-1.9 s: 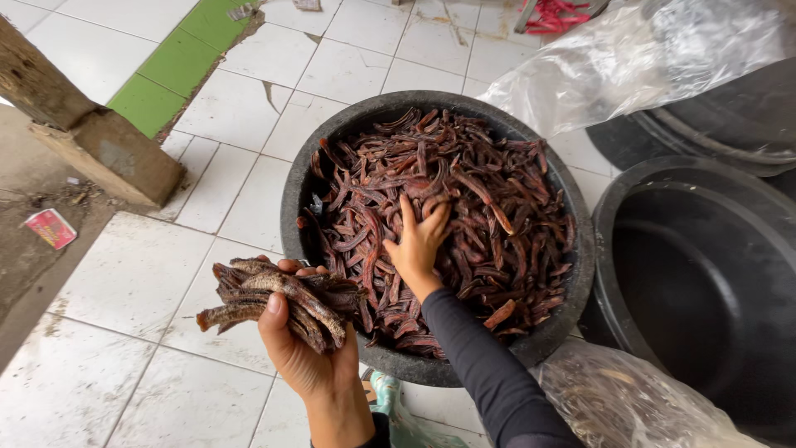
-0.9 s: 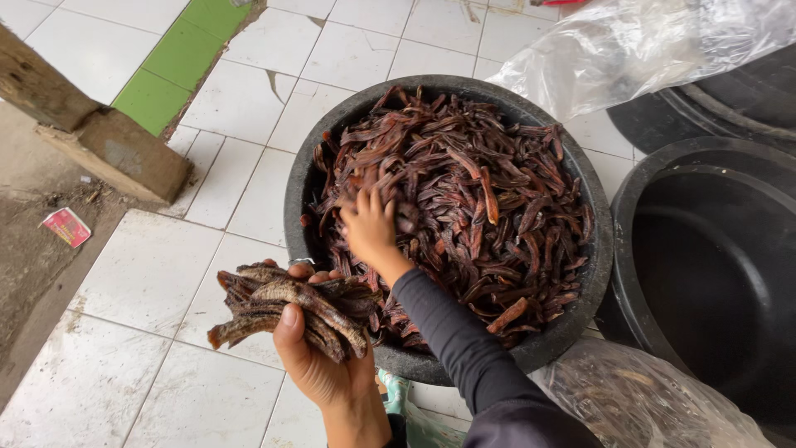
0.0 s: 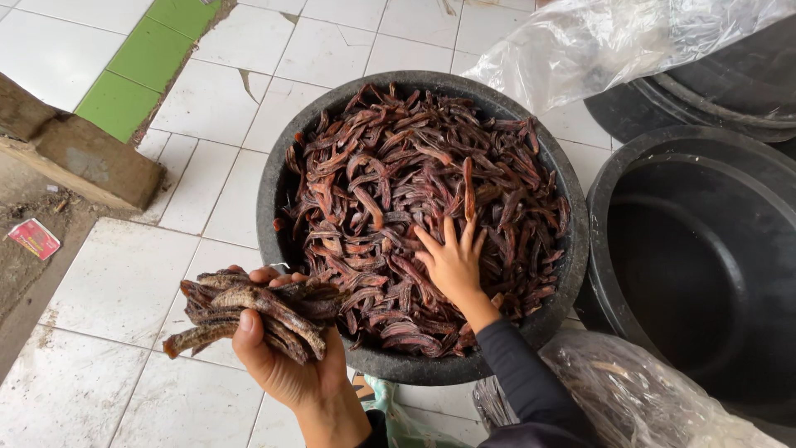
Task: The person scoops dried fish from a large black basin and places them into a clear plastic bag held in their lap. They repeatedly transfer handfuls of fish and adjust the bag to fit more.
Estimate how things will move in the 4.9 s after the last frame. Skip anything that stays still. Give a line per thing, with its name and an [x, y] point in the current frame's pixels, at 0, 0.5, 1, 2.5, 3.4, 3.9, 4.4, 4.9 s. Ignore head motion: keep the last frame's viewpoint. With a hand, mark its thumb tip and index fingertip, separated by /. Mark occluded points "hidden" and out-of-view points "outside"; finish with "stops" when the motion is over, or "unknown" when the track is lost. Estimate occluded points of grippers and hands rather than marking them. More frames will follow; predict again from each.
bunch of dried fish: [255, 311] [277, 305] [268, 302] [234, 304] [223, 316] [218, 308] [228, 305] [241, 341]
left hand: [247, 316]/[236, 273] [269, 309]/[261, 258] [259, 312]/[249, 254] [221, 313]/[215, 256] [209, 324]/[201, 268] [209, 320]/[201, 262] [217, 319]/[217, 271] [231, 352]/[228, 294]
right hand: [417, 257]/[418, 231] [419, 155]/[415, 140] [490, 134]/[501, 125] [370, 120]/[385, 101] [336, 312]/[330, 294] [417, 266]/[427, 238] [327, 304]/[337, 270] [409, 324]/[406, 310]

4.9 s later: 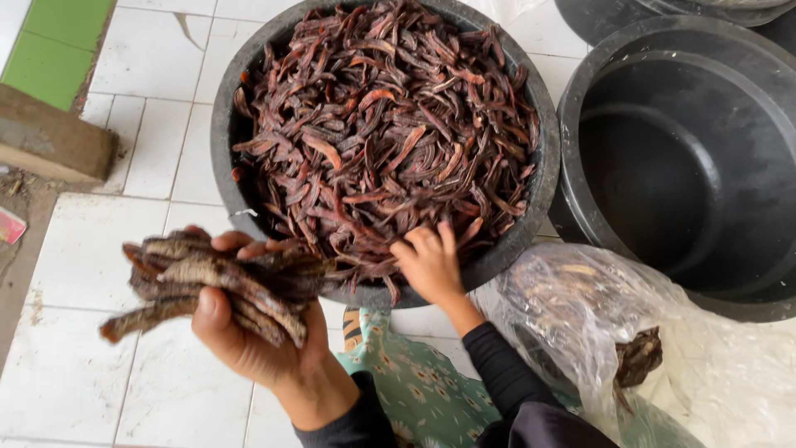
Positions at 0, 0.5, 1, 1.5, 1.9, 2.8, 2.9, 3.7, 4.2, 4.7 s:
bunch of dried fish: [219, 286] [170, 330] [93, 391] [111, 380] [124, 383] [682, 392] [708, 399] [674, 386] [666, 378] [679, 384]
small reddish dried fish piece: hidden [330, 312] [330, 312] [333, 348] hidden hidden hidden hidden hidden hidden
left hand: [209, 297]/[197, 242] [163, 341]/[146, 284] [69, 418]/[71, 352] [84, 398]/[79, 328] [102, 408]/[100, 329] [696, 396]/[719, 381] [721, 406]/[740, 389] [704, 397]/[695, 357] [700, 388]/[684, 349] [710, 392]/[694, 353]
right hand: [401, 262]/[397, 249] [386, 299]/[384, 295] [350, 327]/[346, 327] [336, 320]/[332, 320] [259, 326]/[253, 319] outside/[724, 444] [688, 427]/[680, 407] [658, 348]/[657, 350] [609, 338]/[619, 317] [648, 352]/[651, 339]

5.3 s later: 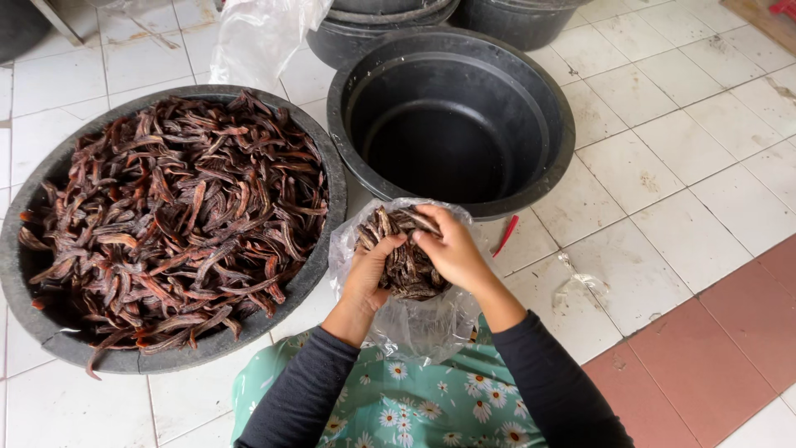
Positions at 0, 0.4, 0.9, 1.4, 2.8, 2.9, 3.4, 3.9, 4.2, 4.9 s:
right hand: [415, 231]/[417, 206] [406, 248]/[405, 216] [416, 238]/[413, 226] [413, 249]/[408, 237] [401, 247]/[400, 215] [422, 256]/[412, 235] [430, 252]/[422, 240] [440, 215]/[435, 213] [417, 225]/[412, 211] [423, 221]/[416, 216]

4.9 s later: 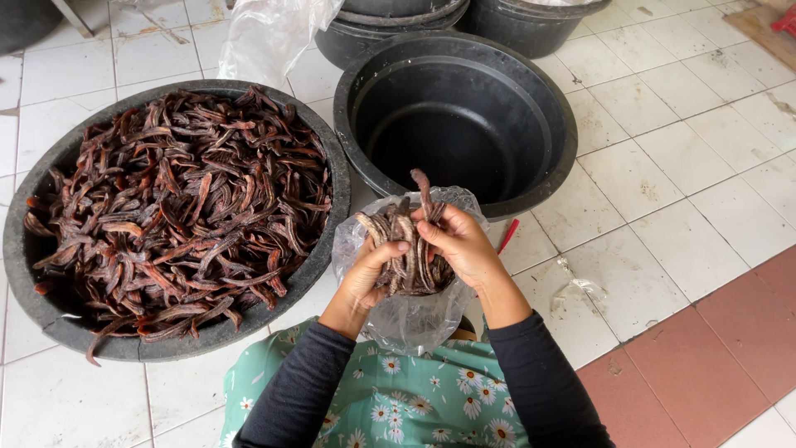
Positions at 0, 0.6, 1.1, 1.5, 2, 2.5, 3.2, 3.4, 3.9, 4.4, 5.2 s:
bunch of dried fish: [403, 244] [402, 244] [396, 243] [393, 240] [390, 245] [389, 244] [375, 244] [375, 244] [376, 246] [377, 246] [381, 239]
left hand: [403, 245]/[405, 221] [405, 237]/[406, 218] [389, 233]/[409, 225] [392, 235]/[407, 229] [389, 250]/[404, 218] [389, 242]/[397, 216] [378, 241]/[392, 216] [377, 240]/[386, 218] [380, 242]/[391, 219] stops
right hand: [423, 221]/[417, 216] [417, 227]/[427, 206] [425, 220]/[430, 209] [402, 239]/[398, 229] [399, 250]/[397, 238] [429, 220]/[421, 220] [379, 254]/[374, 234] [412, 229]/[409, 223] [396, 245]/[394, 228] [423, 264]/[415, 253] [425, 257]/[415, 245]

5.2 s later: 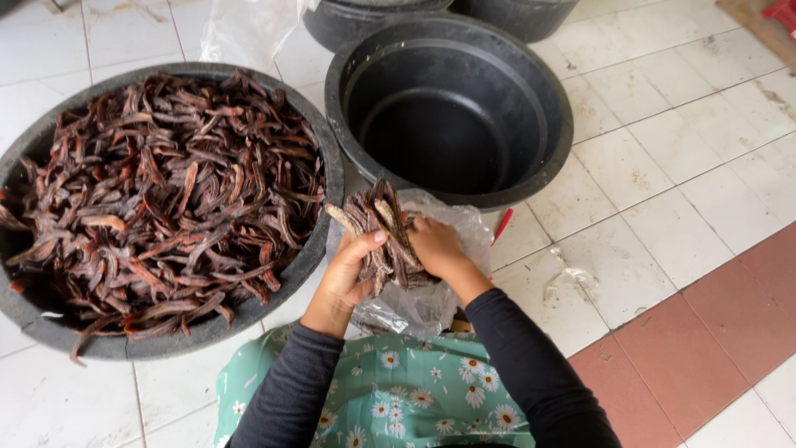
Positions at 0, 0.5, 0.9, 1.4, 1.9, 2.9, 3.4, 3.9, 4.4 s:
bunch of dried fish: [378, 233] [380, 230] [380, 236] [384, 235] [372, 221] [367, 225] [393, 240] [385, 235] [372, 236]
left hand: [382, 235]/[389, 214] [380, 232]/[391, 210] [386, 232]/[396, 207] [385, 231]/[389, 204] [371, 222]/[382, 210] [369, 222]/[382, 203] [393, 236]/[393, 213] [378, 227]/[384, 208] [374, 232]/[385, 212]
right hand: [422, 249]/[412, 236] [422, 251]/[406, 245] [428, 253]/[411, 244] [421, 254]/[411, 240] [409, 247]/[408, 248] [421, 202]/[416, 194] [406, 220]/[413, 217] [395, 235]/[398, 216] [411, 220]/[412, 215]

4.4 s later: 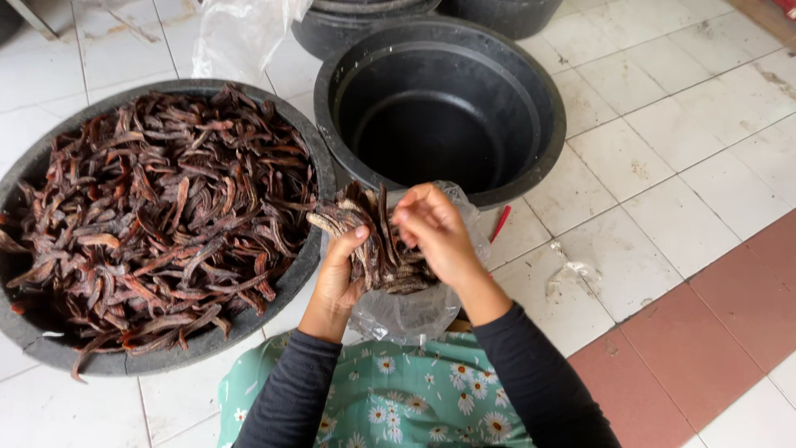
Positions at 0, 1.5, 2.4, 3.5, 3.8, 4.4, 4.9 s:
bunch of dried fish: [361, 233] [357, 233] [359, 237] [394, 243] [399, 251] [394, 263] [386, 269]
left hand: [361, 228]/[373, 208] [348, 225]/[368, 211] [352, 227]/[371, 216] [412, 294]/[399, 207] [382, 289]/[386, 215] [373, 331]/[382, 237] [370, 356]/[370, 347]
right hand: [398, 215]/[399, 209] [424, 238]/[405, 210] [427, 227]/[418, 213] [425, 253]/[419, 217] [432, 261]/[407, 229] [414, 285]/[384, 240] [426, 268]/[399, 264]

